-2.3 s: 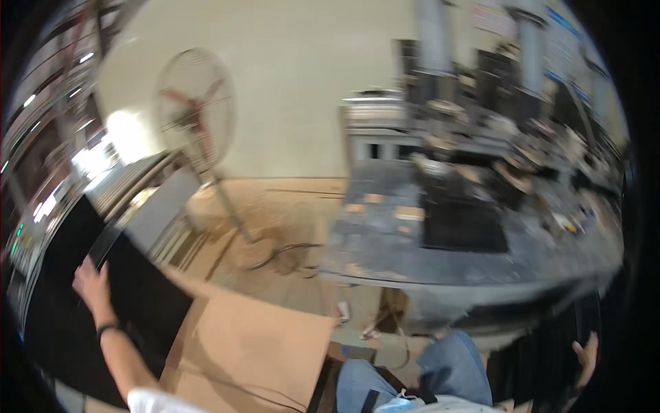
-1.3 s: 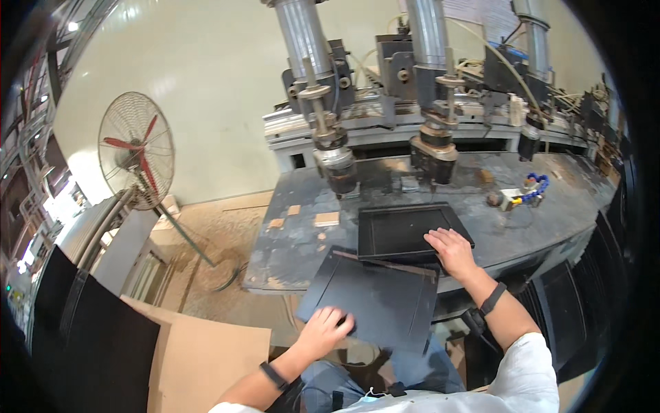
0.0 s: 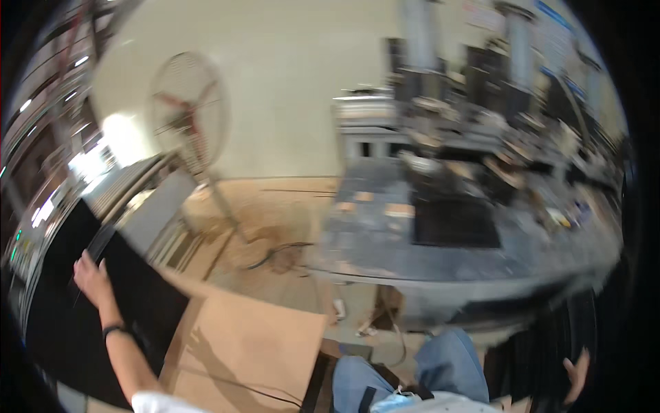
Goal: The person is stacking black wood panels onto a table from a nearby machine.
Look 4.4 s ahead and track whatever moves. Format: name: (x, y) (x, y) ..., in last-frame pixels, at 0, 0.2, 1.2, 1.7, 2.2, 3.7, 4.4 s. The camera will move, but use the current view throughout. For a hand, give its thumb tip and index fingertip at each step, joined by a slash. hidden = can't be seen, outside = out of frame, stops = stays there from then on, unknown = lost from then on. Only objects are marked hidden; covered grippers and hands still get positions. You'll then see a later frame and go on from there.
black wood panel: (455, 222) (455, 222) (302, 316) (90, 259) (87, 259) hidden hidden
black wood panel: (580, 328) (576, 323) (453, 220) (454, 220) (454, 220) (85, 254) (84, 255)
black wood panel: hidden hidden hidden hidden (578, 321) (448, 219) (451, 221)
left hand: (99, 261)/(83, 248) (200, 237)/(192, 217) (271, 348)/(281, 334) (96, 269)/(91, 262) (120, 251)/(104, 241) (87, 267)/(86, 259) (122, 247)/(104, 231)
right hand: (569, 371)/(584, 345) (560, 368)/(574, 349) (484, 251)/(481, 234) (526, 255)/(524, 239) (568, 348)/(575, 333) (488, 250)/(485, 227) (559, 366)/(571, 348)

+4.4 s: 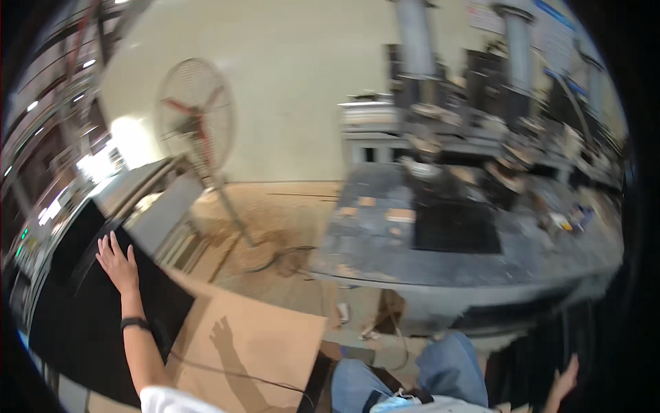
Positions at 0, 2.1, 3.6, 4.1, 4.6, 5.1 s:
black wood panel: (577, 336) (454, 229) (132, 231) (88, 244) stops
black wood panel: hidden (573, 335) (454, 226) (456, 227) (456, 227) (442, 250)
left hand: (130, 247)/(113, 231) (121, 241)/(104, 225) (124, 259)/(125, 245) (95, 258)/(79, 250) (205, 228)/(192, 204) (451, 296)/(451, 272)
right hand: (560, 374)/(573, 356) (552, 375)/(572, 354) (483, 255)/(479, 234) unknown

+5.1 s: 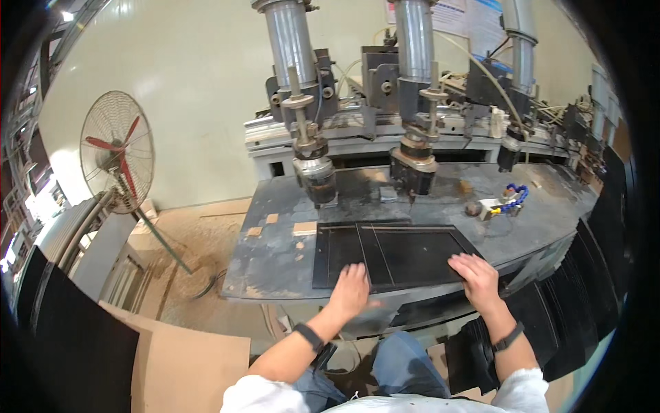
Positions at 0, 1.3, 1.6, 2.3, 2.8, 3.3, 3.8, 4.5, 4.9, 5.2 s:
black wood panel: (351, 254) (35, 294) (36, 292) (36, 292) (36, 292) hidden hidden hidden hidden hidden
black wood panel: (421, 255) (370, 224) (370, 224) (354, 296) (129, 326) (32, 299) (33, 288) (33, 288) (33, 288) hidden
black wood panel: hidden hidden (525, 317) (402, 243) (365, 228) (370, 226) (370, 226) (369, 267) (290, 352) (76, 277)
black wood panel: hidden hidden hidden hidden hidden hidden (525, 325) (467, 268) (368, 232) (365, 229)
left hand: (371, 298)/(366, 274) (47, 296)/(32, 291) (85, 261)/(65, 247) (345, 321)/(356, 310) (125, 353)/(122, 339) (44, 294)/(36, 287) (89, 271)/(76, 253) (367, 307)/(364, 280) (252, 375)/(265, 366) (68, 308)/(66, 292)

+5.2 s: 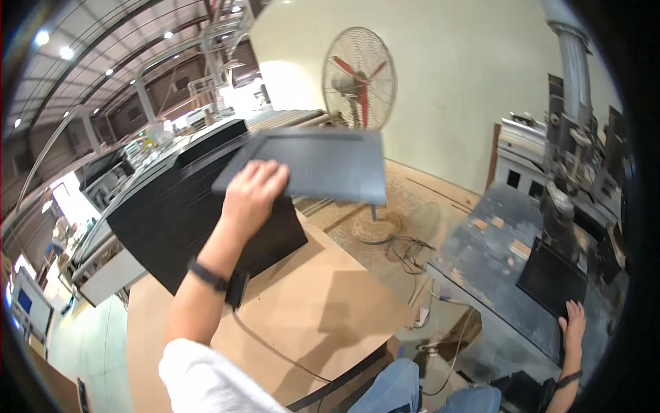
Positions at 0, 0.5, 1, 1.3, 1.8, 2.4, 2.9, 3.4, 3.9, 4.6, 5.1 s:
black wood panel: (309, 165) (217, 150) (214, 148) (214, 148) (214, 148) hidden hidden hidden hidden hidden hidden
black wood panel: (553, 280) (553, 279) (553, 279) (553, 279) (506, 342) (281, 140) (213, 144) (224, 141) (224, 141) hidden hidden
black wood panel: hidden hidden hidden hidden (565, 301) (553, 278) (553, 279) (553, 279) (538, 292) (344, 169) (210, 142)
black wood panel: hidden hidden hidden hidden hidden hidden hidden hidden (579, 339) (555, 278) (551, 277)
left hand: (273, 186)/(283, 171) (221, 159)/(211, 151) (358, 188)/(354, 159) (522, 321)/(534, 293) (465, 358)/(485, 355) (255, 164)/(264, 148) (222, 153)/(208, 142) (411, 203)/(418, 179) (518, 348)/(531, 315) (287, 194)/(300, 175) (214, 152)/(203, 146)

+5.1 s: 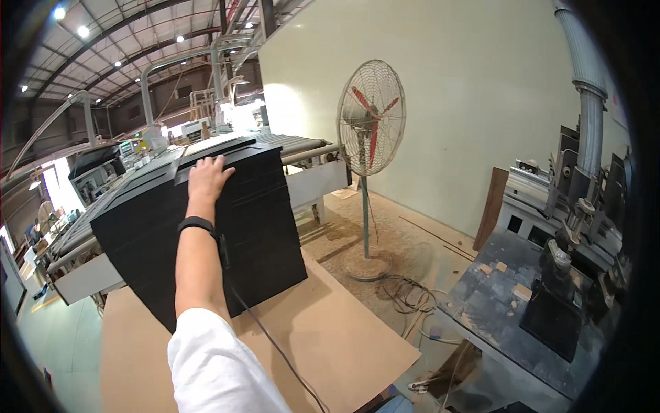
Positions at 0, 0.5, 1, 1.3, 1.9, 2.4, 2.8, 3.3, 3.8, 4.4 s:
black wood panel: (552, 321) (552, 321) (552, 321) (529, 375) (347, 190) (234, 148) (232, 150) hidden hidden hidden
black wood panel: hidden hidden hidden (578, 351) (553, 322) (553, 317) (554, 322) (557, 318) (566, 332) (566, 332)
left hand: (230, 169)/(218, 161) (269, 172)/(256, 155) (536, 360)/(545, 329) (494, 393)/(508, 385) (306, 210)/(320, 193) (224, 160)/(218, 155) (232, 162)/(218, 160) (502, 395)/(499, 389) unknown

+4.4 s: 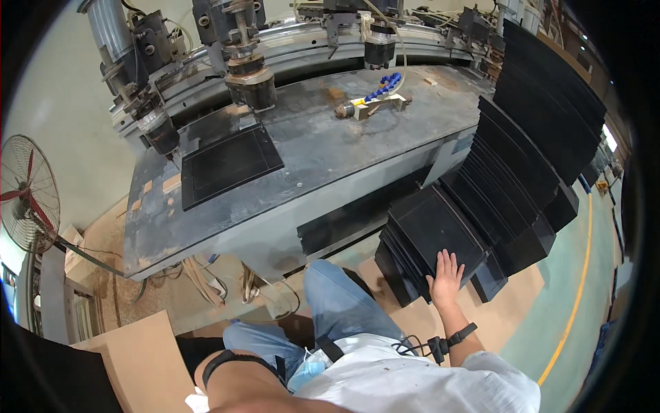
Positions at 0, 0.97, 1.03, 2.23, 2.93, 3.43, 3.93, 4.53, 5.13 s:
black wood panel: (229, 166) (236, 235) (235, 256) outside outside outside outside outside outside
black wood panel: (437, 233) (268, 168) (255, 167) (222, 166) (222, 166) (222, 166) (222, 166) (222, 166) hidden
right hand: (429, 280)/(442, 254) (335, 171)/(316, 163) (316, 170)/(298, 162) unknown

